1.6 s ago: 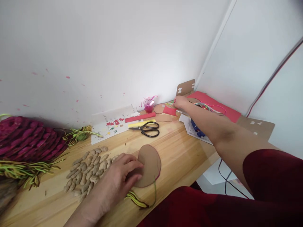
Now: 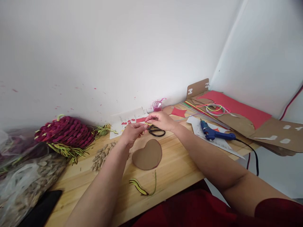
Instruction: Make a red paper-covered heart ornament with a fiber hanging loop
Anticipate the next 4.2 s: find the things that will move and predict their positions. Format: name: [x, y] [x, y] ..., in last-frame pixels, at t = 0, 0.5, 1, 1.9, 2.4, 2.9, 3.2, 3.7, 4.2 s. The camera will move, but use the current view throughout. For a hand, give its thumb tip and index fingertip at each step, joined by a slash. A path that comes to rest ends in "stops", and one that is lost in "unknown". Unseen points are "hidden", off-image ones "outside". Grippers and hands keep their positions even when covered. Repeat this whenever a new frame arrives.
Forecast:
black scissors: [155, 131] [155, 131] [155, 131] [155, 131] [155, 131] [155, 131] [155, 131] [151, 129] [148, 131]
long multicolored cord: [190, 115] [185, 117] [178, 120] [178, 120] [178, 120] [178, 120] [177, 119] [178, 115] [178, 115]
left hand: [150, 125]/[148, 127] [143, 123]/[144, 125] [136, 123]/[135, 122] [139, 124]/[136, 119] [140, 124]/[136, 118] [140, 124]/[135, 118] [136, 122]/[130, 117] [133, 121]/[126, 116] [130, 120]/[124, 116]
right hand: [148, 121]/[146, 122] [146, 124]/[144, 125] [145, 129]/[142, 130] [144, 129]/[142, 131] [143, 129]/[140, 129] [143, 127]/[140, 127] [145, 132]/[151, 134] [159, 130]/[155, 127] [145, 134]/[152, 132]

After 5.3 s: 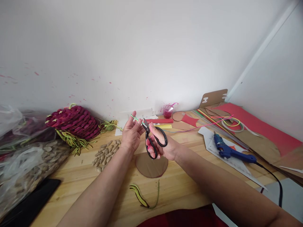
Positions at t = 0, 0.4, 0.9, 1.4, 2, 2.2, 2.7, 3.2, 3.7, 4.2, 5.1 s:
black scissors: [153, 137] [153, 137] [153, 137] [153, 136] [165, 135] [168, 136] stops
long multicolored cord: [199, 128] [200, 128] [200, 128] [200, 129] [205, 126] [208, 125] [210, 127] [212, 102] [242, 83] [242, 92] [219, 116]
short green cord piece: hidden hidden hidden [139, 118] [134, 119] [137, 118] [142, 119] [143, 120] [148, 124] stops
left hand: [143, 120]/[135, 111] [144, 121]/[137, 112] [145, 121]/[139, 111] [146, 121]/[140, 112] [142, 120]/[135, 112] [145, 122]/[138, 112] [150, 124]/[144, 114] [151, 124]/[147, 117] [156, 129]/[152, 126] stops
right hand: [152, 121]/[148, 145] [154, 121]/[148, 144] [154, 121]/[148, 144] [152, 121]/[151, 141] [164, 139]/[169, 139] [161, 132]/[166, 130] [160, 132]/[160, 126] [207, 100]/[212, 101] [232, 80]/[239, 78] [234, 92]/[237, 84] [167, 132]/[166, 134]

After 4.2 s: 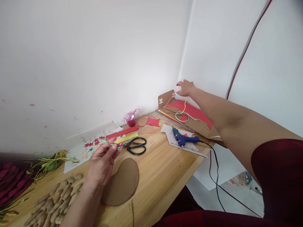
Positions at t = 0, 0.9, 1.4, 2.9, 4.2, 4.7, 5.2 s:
long multicolored cord: [175, 94] [163, 117] [173, 109] [177, 108] stops
short green cord piece: [109, 144] [106, 143] [108, 145] [103, 162] [100, 162] [97, 160] [100, 158]
left hand: [117, 145]/[113, 145] [116, 145]/[112, 144] [118, 146]/[113, 147] [96, 159]/[97, 158] [106, 160]/[106, 163] [106, 160]/[107, 163] [109, 161]/[109, 162]
right hand: [176, 92]/[177, 85] [130, 143]/[131, 145] [165, 103]/[165, 105] [106, 165]/[111, 164] [107, 164]/[109, 167] [104, 166]/[108, 168] [108, 166]/[110, 167]

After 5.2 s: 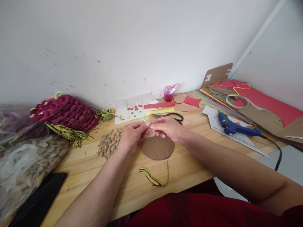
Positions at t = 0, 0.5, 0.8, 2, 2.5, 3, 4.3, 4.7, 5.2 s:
short green cord piece: [145, 119] [145, 120] [145, 121] [149, 123] [150, 122] [158, 131] [172, 139] [158, 124] [154, 120]
blue hot glue gun: [233, 127] [233, 127] [233, 127] [233, 127] [241, 119] [249, 111] [199, 129] [199, 127] [210, 123]
left hand: [153, 123]/[151, 126] [154, 123]/[150, 127] [150, 122]/[146, 127] [154, 127]/[149, 131] [155, 128]/[149, 133] [159, 138]/[152, 142] [164, 144]/[167, 145] [155, 132]/[152, 136] [154, 129]/[151, 134]

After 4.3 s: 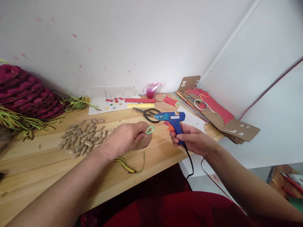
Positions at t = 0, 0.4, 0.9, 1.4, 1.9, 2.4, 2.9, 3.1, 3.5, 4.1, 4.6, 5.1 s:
short green cord piece: [150, 130] [138, 116] [135, 111] [156, 142] [154, 144] [148, 130] [129, 116] [129, 114] [125, 112] [124, 105] [128, 108] [128, 108]
blue hot glue gun: [173, 122] [173, 120] [181, 117] [194, 119] [198, 122] [199, 120] [193, 123] [195, 123] stops
large red paper sheet with cutouts: [216, 107] [216, 107] [216, 107] [216, 107] [216, 107] [216, 107] [216, 107] [216, 107] [215, 106] [216, 105] [216, 105] [229, 85]
left hand: [143, 134]/[145, 135] [135, 122]/[132, 127] [134, 120]/[131, 124] [150, 145]/[147, 148] [150, 146]/[146, 150] [145, 134]/[142, 140] [130, 121]/[126, 126] [129, 120]/[125, 125] [127, 117]/[123, 120] [126, 110]/[121, 114] [127, 111]/[124, 109] [126, 122]/[126, 119]
right hand: [177, 137]/[174, 131] [177, 134]/[176, 130] [180, 124]/[179, 124] [189, 124]/[189, 121] [196, 124]/[197, 119] [196, 123]/[196, 116] [197, 127]/[193, 119] [197, 128]/[195, 118] [221, 111]/[225, 110] unknown

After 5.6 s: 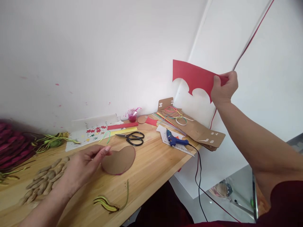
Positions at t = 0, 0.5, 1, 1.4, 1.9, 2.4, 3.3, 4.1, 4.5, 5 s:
brown cardboard heart: [118, 161] [118, 161] [118, 161] [117, 161] [121, 158] [104, 143] [102, 144] [106, 149] stops
large red paper sheet with cutouts: [196, 77] [93, 138] [55, 128] [48, 124] [49, 124] [46, 123] [85, 131] [91, 137] stops
left hand: [111, 149]/[111, 153] [87, 146]/[102, 130] [56, 133]/[52, 124] [46, 133]/[44, 123] [47, 133]/[48, 123] [51, 134]/[59, 123] [89, 140]/[86, 130] [95, 143]/[94, 135] stops
right hand: [216, 78]/[216, 77] [128, 165]/[127, 177] [124, 161]/[125, 149] [119, 168]/[119, 149] [123, 158]/[123, 147] [109, 132]/[112, 135] [113, 122]/[113, 128] [112, 139]/[110, 142] [111, 138]/[109, 143] [109, 143]/[109, 146]

